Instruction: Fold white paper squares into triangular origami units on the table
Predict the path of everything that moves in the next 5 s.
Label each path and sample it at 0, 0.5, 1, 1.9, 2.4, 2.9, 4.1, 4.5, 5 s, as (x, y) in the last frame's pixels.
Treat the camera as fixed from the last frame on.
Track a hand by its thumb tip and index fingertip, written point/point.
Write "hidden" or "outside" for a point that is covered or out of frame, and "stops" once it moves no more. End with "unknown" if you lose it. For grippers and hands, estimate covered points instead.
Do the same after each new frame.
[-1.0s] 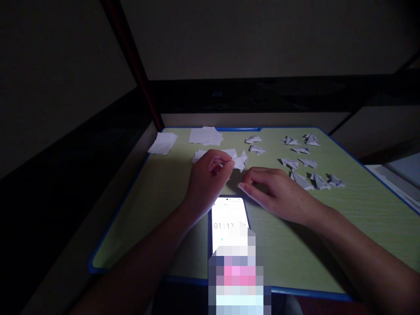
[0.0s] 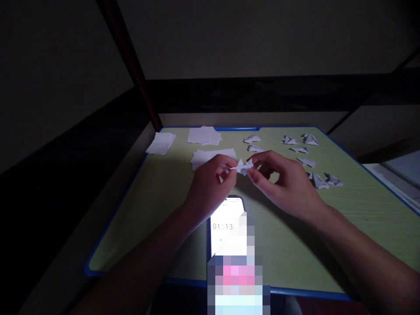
right hand: (248, 173)/(249, 167) (247, 171)/(251, 173) (249, 171)/(251, 174) (249, 170)/(251, 175) (250, 171)/(252, 175) (249, 172)/(252, 176) (250, 231)/(251, 189) (245, 264)/(241, 205) (246, 263)/(243, 206)

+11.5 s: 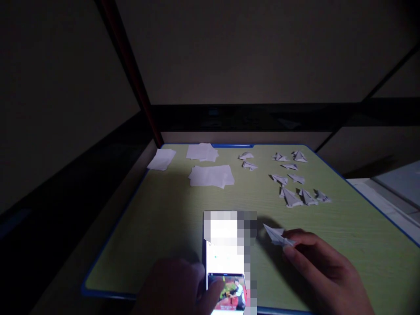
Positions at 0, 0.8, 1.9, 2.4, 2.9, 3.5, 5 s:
white folded origami paper: (277, 235) (276, 236) (230, 180) (231, 182) (222, 177) (232, 182) (231, 181)
left hand: (216, 277)/(201, 305) (218, 268)/(202, 290) (225, 178)/(222, 180) (227, 180)/(224, 185) (217, 173)/(213, 178) (226, 180)/(221, 185) (226, 179)/(221, 185)
right hand: (284, 249)/(286, 250) (285, 251)/(286, 249) (233, 185)/(237, 187) (234, 186)/(239, 189) (235, 188)/(237, 181) (232, 192)/(238, 189) (240, 284)/(234, 220)

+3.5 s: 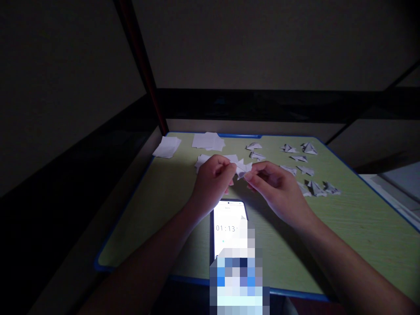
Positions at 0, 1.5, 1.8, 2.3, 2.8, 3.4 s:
white folded origami paper: (241, 169) (242, 168) (243, 169) (244, 168) (244, 169) (233, 162)
left hand: (235, 167)/(231, 172) (236, 166)/(231, 172) (237, 167)/(232, 174) (237, 167)/(233, 172) (237, 168)/(233, 173) (230, 161)/(224, 165)
right hand: (242, 178)/(247, 177) (245, 266)/(241, 207) (244, 268)/(242, 207) (244, 267)/(240, 211) (244, 266)/(240, 210) (245, 170)/(244, 173)

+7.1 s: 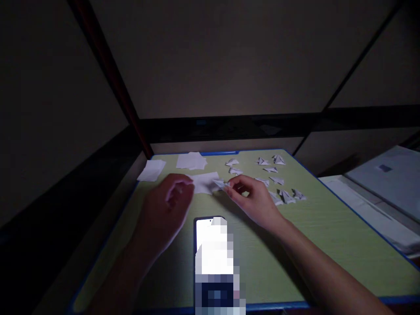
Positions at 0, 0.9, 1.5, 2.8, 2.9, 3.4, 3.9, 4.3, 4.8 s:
white folded origami paper: (220, 185) (219, 192) (216, 194) (220, 195) stops
right hand: (226, 189)/(228, 192) (220, 197)/(224, 197) stops

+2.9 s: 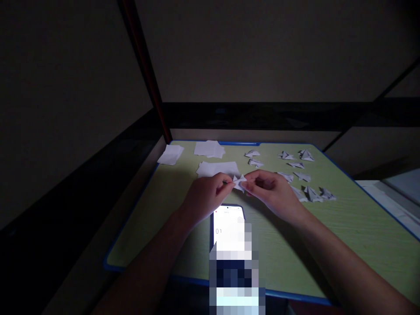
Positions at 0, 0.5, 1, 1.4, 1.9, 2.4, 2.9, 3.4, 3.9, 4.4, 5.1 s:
left hand: (232, 186)/(231, 186) (232, 184)/(231, 186) (232, 185)/(230, 188) (232, 185)/(229, 188) (232, 184)/(230, 187) (232, 184)/(230, 187) (232, 183)/(230, 186) (234, 187)/(230, 186) (226, 272)/(204, 280) (227, 265)/(204, 275) (226, 268)/(205, 274)

